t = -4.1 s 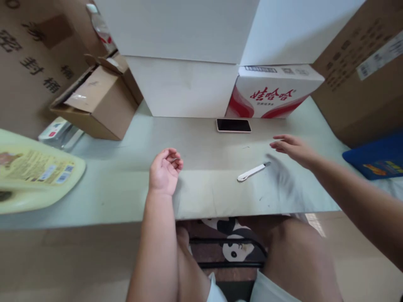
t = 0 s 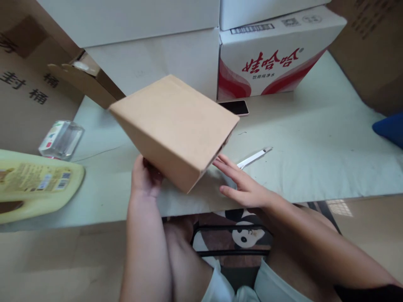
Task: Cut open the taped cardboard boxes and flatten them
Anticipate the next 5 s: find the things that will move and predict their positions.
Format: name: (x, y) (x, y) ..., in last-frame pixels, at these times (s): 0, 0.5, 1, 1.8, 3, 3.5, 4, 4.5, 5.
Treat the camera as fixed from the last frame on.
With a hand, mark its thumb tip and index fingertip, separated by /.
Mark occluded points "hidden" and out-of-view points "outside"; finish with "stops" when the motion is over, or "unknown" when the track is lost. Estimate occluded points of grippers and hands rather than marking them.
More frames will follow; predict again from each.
small brown taped cardboard box: (175, 130) (202, 134) (208, 155) (199, 173) (201, 174) (202, 174) stops
white utility knife: (253, 159) (253, 159) (253, 159) (254, 158) (238, 149) (237, 150) (239, 146) (237, 140) (235, 151)
left hand: (149, 148)/(156, 150) (178, 157)/(181, 159) (193, 167)/(190, 170) (155, 150)/(160, 147) (157, 149)/(161, 148) (158, 149)/(162, 149) (158, 149)/(162, 148) (158, 149)/(162, 148) (162, 149)/(167, 147)
right hand: (220, 189)/(210, 160) (228, 180)/(225, 149) (239, 171)/(234, 151) (239, 165)/(242, 164) (238, 159)/(236, 158) (236, 159)/(235, 157) (239, 156)/(237, 157) (238, 155)/(236, 146) (237, 170)/(236, 156)

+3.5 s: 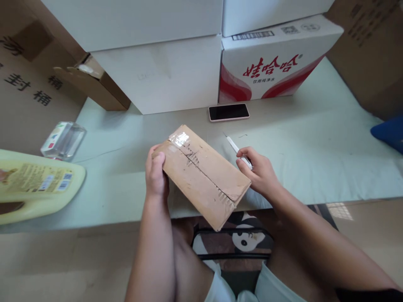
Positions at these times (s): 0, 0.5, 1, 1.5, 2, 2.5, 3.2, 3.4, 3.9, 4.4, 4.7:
white utility knife: (239, 152) (241, 148) (239, 143) (238, 153) (207, 167) (205, 161) (205, 165) stops
left hand: (161, 151)/(165, 151) (161, 151)/(164, 150) (161, 151)/(164, 149) (165, 151)/(169, 149) (166, 151)/(173, 149) stops
right hand: (238, 161)/(237, 160) (240, 158)/(238, 159) (239, 158)/(238, 149) (240, 172)/(239, 158) (214, 180)/(209, 172) (216, 170)/(204, 158) (213, 176)/(204, 168) (214, 176)/(204, 168) (216, 176)/(206, 170) (215, 176)/(207, 170) (216, 179)/(209, 174)

